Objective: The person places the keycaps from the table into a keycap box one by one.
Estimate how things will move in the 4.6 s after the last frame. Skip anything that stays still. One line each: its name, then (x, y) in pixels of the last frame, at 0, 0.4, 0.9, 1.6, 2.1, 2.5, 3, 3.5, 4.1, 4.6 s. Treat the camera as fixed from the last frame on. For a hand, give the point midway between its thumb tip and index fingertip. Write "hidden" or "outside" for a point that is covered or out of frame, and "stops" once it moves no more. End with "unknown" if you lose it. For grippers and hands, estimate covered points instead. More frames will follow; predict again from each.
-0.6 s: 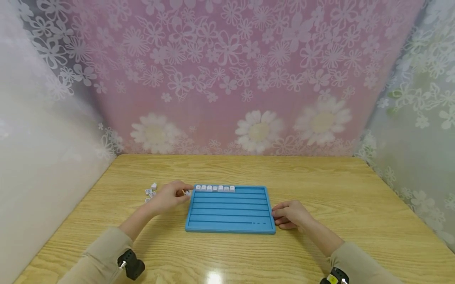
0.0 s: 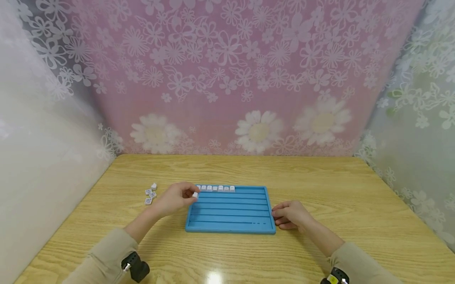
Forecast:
white keycap: (195, 195) (199, 194) (204, 192) (209, 192) (211, 192) (209, 191) (212, 193) (216, 192) (223, 189) (230, 187)
left hand: (204, 196) (207, 195) (212, 195) (217, 193) (220, 192) (219, 191) (220, 193) (224, 193) (231, 189) (237, 187)

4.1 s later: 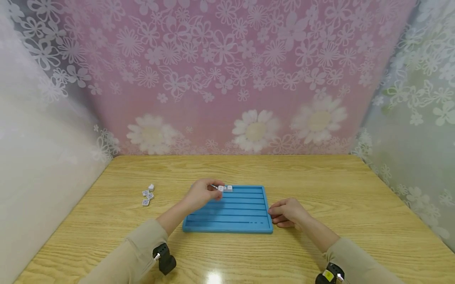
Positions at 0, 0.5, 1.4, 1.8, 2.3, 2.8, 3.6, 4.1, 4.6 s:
white keycap: (220, 189) (228, 187) (236, 183) (237, 186) stops
left hand: (228, 188) (234, 187) (243, 183) (243, 186) (243, 188) (243, 189) (242, 187) (227, 175) (203, 174)

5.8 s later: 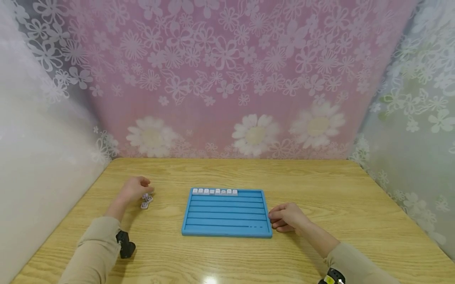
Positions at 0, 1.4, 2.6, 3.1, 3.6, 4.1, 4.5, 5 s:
white keycap: hidden (151, 184) (189, 183) (201, 185) (211, 188) (215, 191) (217, 191) (221, 192)
left hand: (158, 185) (160, 184) (197, 181) (209, 186) (219, 189) (224, 192) (228, 191) (229, 193)

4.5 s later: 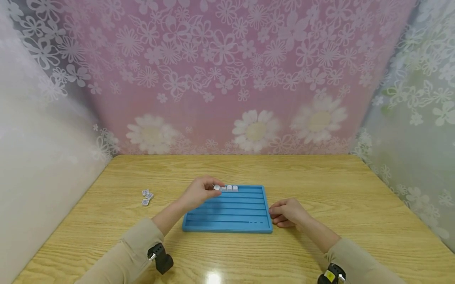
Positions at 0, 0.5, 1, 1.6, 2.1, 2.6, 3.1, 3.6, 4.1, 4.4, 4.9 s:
white keycap: (217, 188) (221, 189) (226, 189) (230, 187) (236, 184) (239, 179) (243, 184) (242, 186) stops
left hand: (228, 188) (229, 190) (233, 189) (237, 187) (243, 185) (245, 179) (250, 184) (249, 186) stops

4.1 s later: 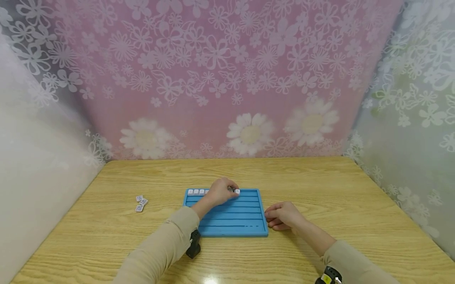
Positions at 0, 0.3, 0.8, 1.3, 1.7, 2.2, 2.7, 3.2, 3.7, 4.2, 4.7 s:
left hand: (244, 191) (244, 191) (243, 191) (242, 191) (242, 190) (230, 179) (207, 174) (182, 173) (173, 173) (167, 172) (152, 181)

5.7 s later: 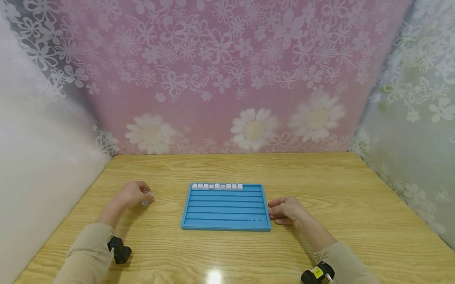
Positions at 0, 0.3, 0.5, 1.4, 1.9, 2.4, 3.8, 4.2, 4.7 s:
white keycap: (149, 194) (150, 195) (150, 195) (160, 184) (172, 184) (185, 187) (210, 191) (211, 191) (212, 187)
left hand: (157, 194) (157, 195) (158, 195) (168, 183) (181, 183) (195, 188) (219, 190) (220, 190) (223, 187)

